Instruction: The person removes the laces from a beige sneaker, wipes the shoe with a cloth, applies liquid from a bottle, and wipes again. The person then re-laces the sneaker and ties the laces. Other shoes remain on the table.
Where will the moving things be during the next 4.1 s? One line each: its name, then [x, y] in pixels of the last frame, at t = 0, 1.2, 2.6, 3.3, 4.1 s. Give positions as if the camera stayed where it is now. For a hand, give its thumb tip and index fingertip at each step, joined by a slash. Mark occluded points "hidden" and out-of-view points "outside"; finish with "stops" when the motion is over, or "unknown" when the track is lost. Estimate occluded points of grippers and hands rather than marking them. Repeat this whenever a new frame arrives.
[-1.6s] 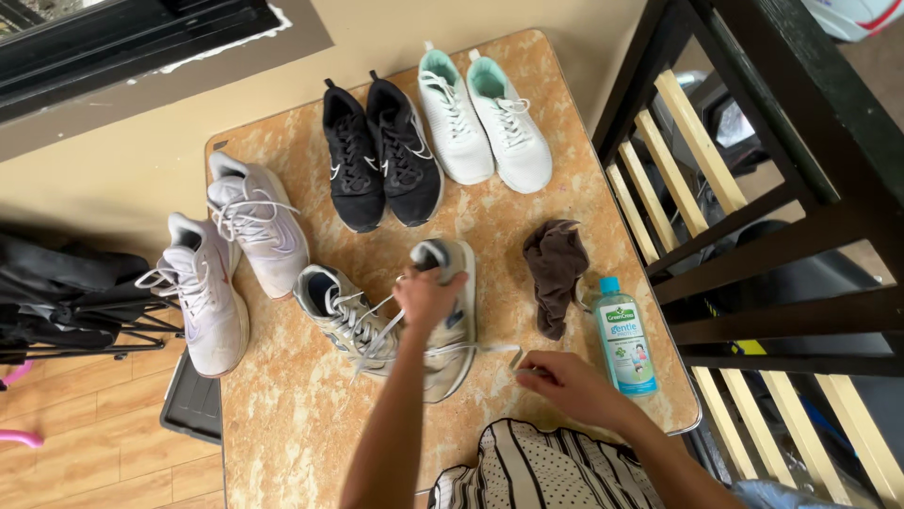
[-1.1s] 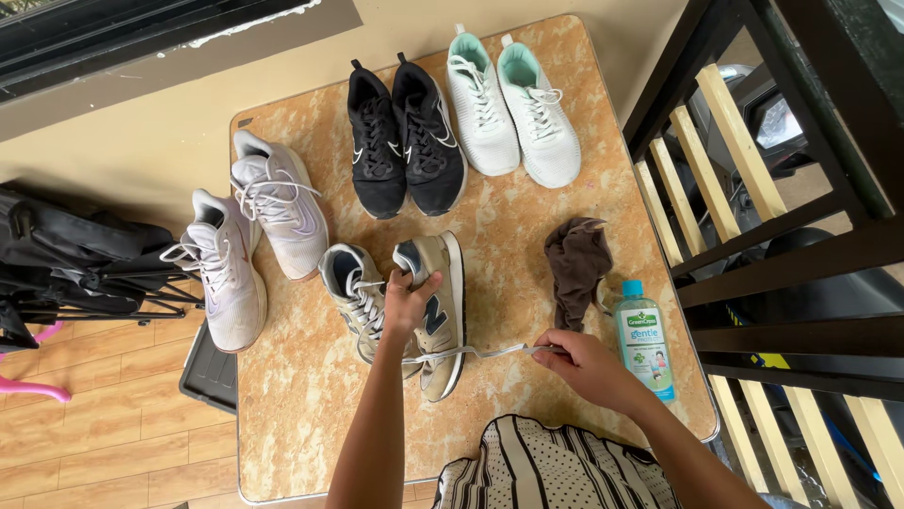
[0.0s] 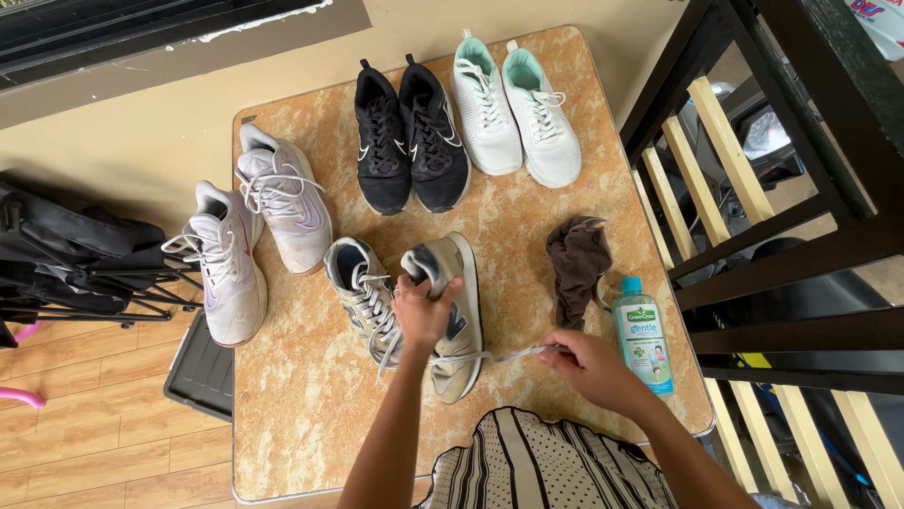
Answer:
beige sneaker: [452, 317] [462, 320] [462, 320] [467, 317] [472, 315]
white shoelace: [494, 355] [462, 347] [456, 358] [490, 345] [490, 359]
left hand: [461, 283]/[447, 287] [397, 355]/[403, 353] [234, 358]/[258, 377] [469, 349]/[465, 345] [473, 346]/[481, 343]
right hand: [542, 358]/[545, 360] [557, 336]/[557, 342] [763, 282]/[757, 252] [517, 341]/[517, 343] [498, 350]/[502, 358]

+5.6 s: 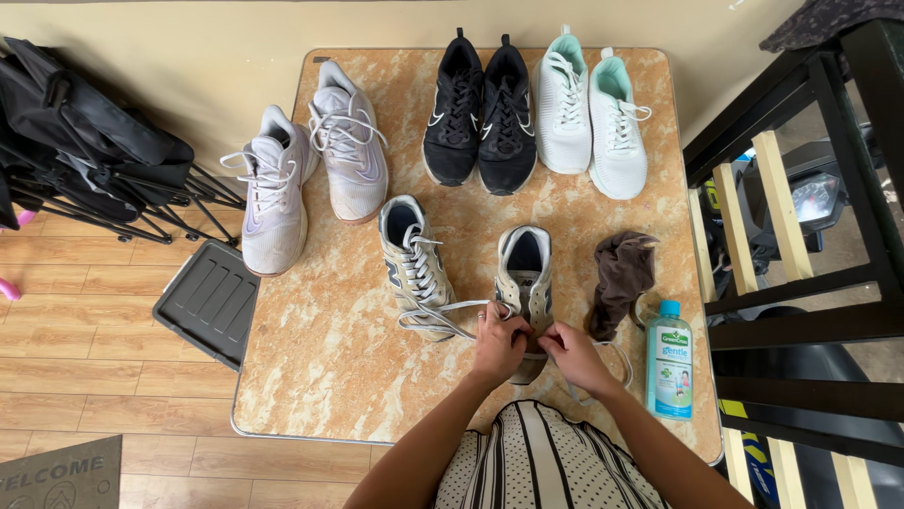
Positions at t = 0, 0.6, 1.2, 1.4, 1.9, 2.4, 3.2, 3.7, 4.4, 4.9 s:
beige sneaker: [524, 301] [525, 304] [531, 300] [532, 301] [536, 301] [530, 302] [525, 310] [519, 319] [514, 318] [512, 330]
white shoelace: [473, 307] [474, 310] [467, 311] [467, 312] [479, 312] [461, 308] [478, 304] [491, 294] [441, 303] [507, 301]
left hand: [520, 339]/[526, 332] [517, 337]/[524, 334] [517, 331]/[527, 330] [514, 334]/[518, 328] [521, 335]/[523, 324] [499, 305]/[499, 282] [536, 334]/[533, 328] [406, 214]/[414, 218] [362, 187]/[368, 188] [513, 230]/[522, 242]
right hand: [538, 339]/[540, 342] [537, 340]/[548, 333] [542, 338]/[549, 332] [537, 330]/[541, 335] [545, 314]/[558, 324] [556, 321]/[556, 327] [548, 319]/[557, 329] [542, 327]/[560, 330] [525, 326]/[559, 336] [511, 255]/[498, 254]

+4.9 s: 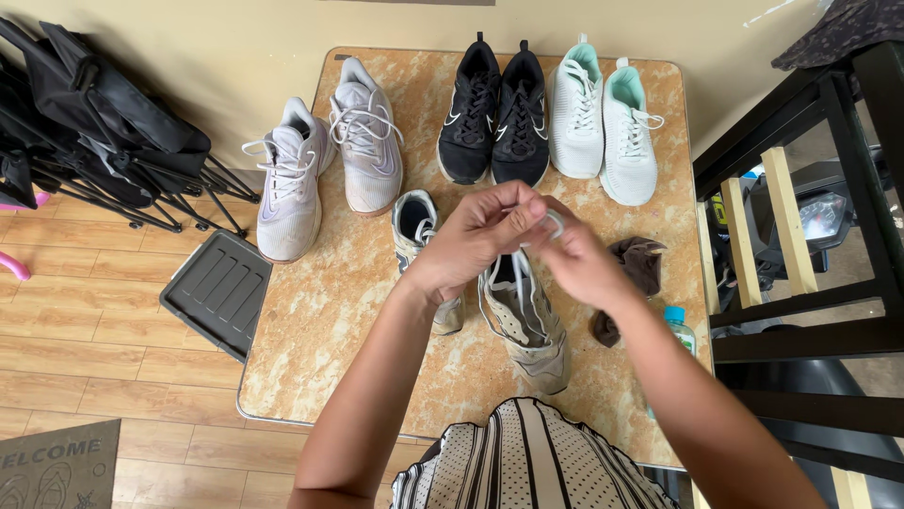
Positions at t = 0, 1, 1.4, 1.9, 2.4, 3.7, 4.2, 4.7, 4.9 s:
beige sneaker: [524, 320] [524, 320] [517, 314] [528, 291] stops
white shoelace: [521, 283] [506, 339] [510, 332] [518, 302] [533, 295] [538, 296] [537, 310] stops
left hand: [536, 209]/[542, 223] [478, 302]/[471, 321] [478, 319]/[462, 294] [490, 328]/[515, 326] [503, 316]/[499, 323] [509, 325]/[502, 335] [511, 328]/[506, 340] [510, 334]/[509, 337] [513, 327]/[509, 332]
right hand: [527, 242]/[514, 241] [534, 326]/[532, 328] [518, 333]/[526, 333] [518, 302]/[520, 307] [527, 306]/[520, 308] [552, 296]/[541, 298] [527, 319]/[524, 316] [529, 329]/[529, 329] [527, 321]/[525, 302]

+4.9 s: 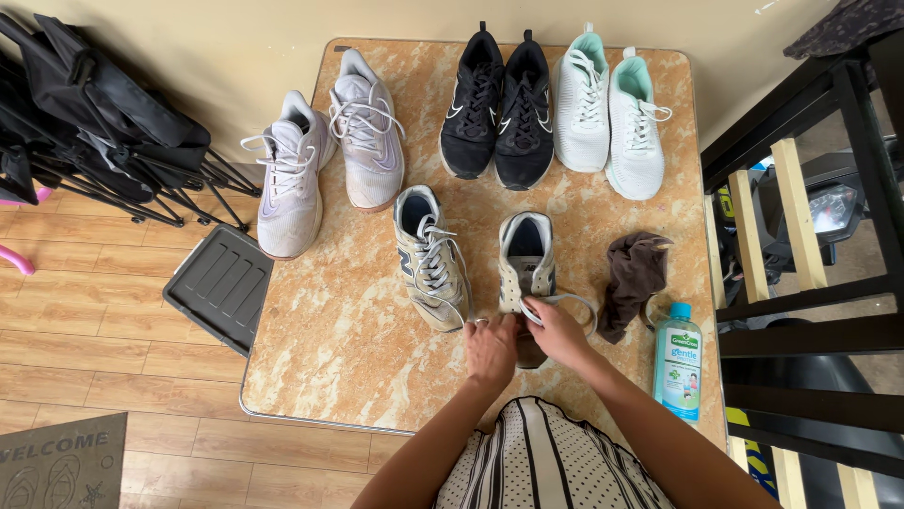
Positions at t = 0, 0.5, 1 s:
left hand: [513, 325]/[509, 329] [507, 323]/[517, 292] [512, 325]/[512, 294]

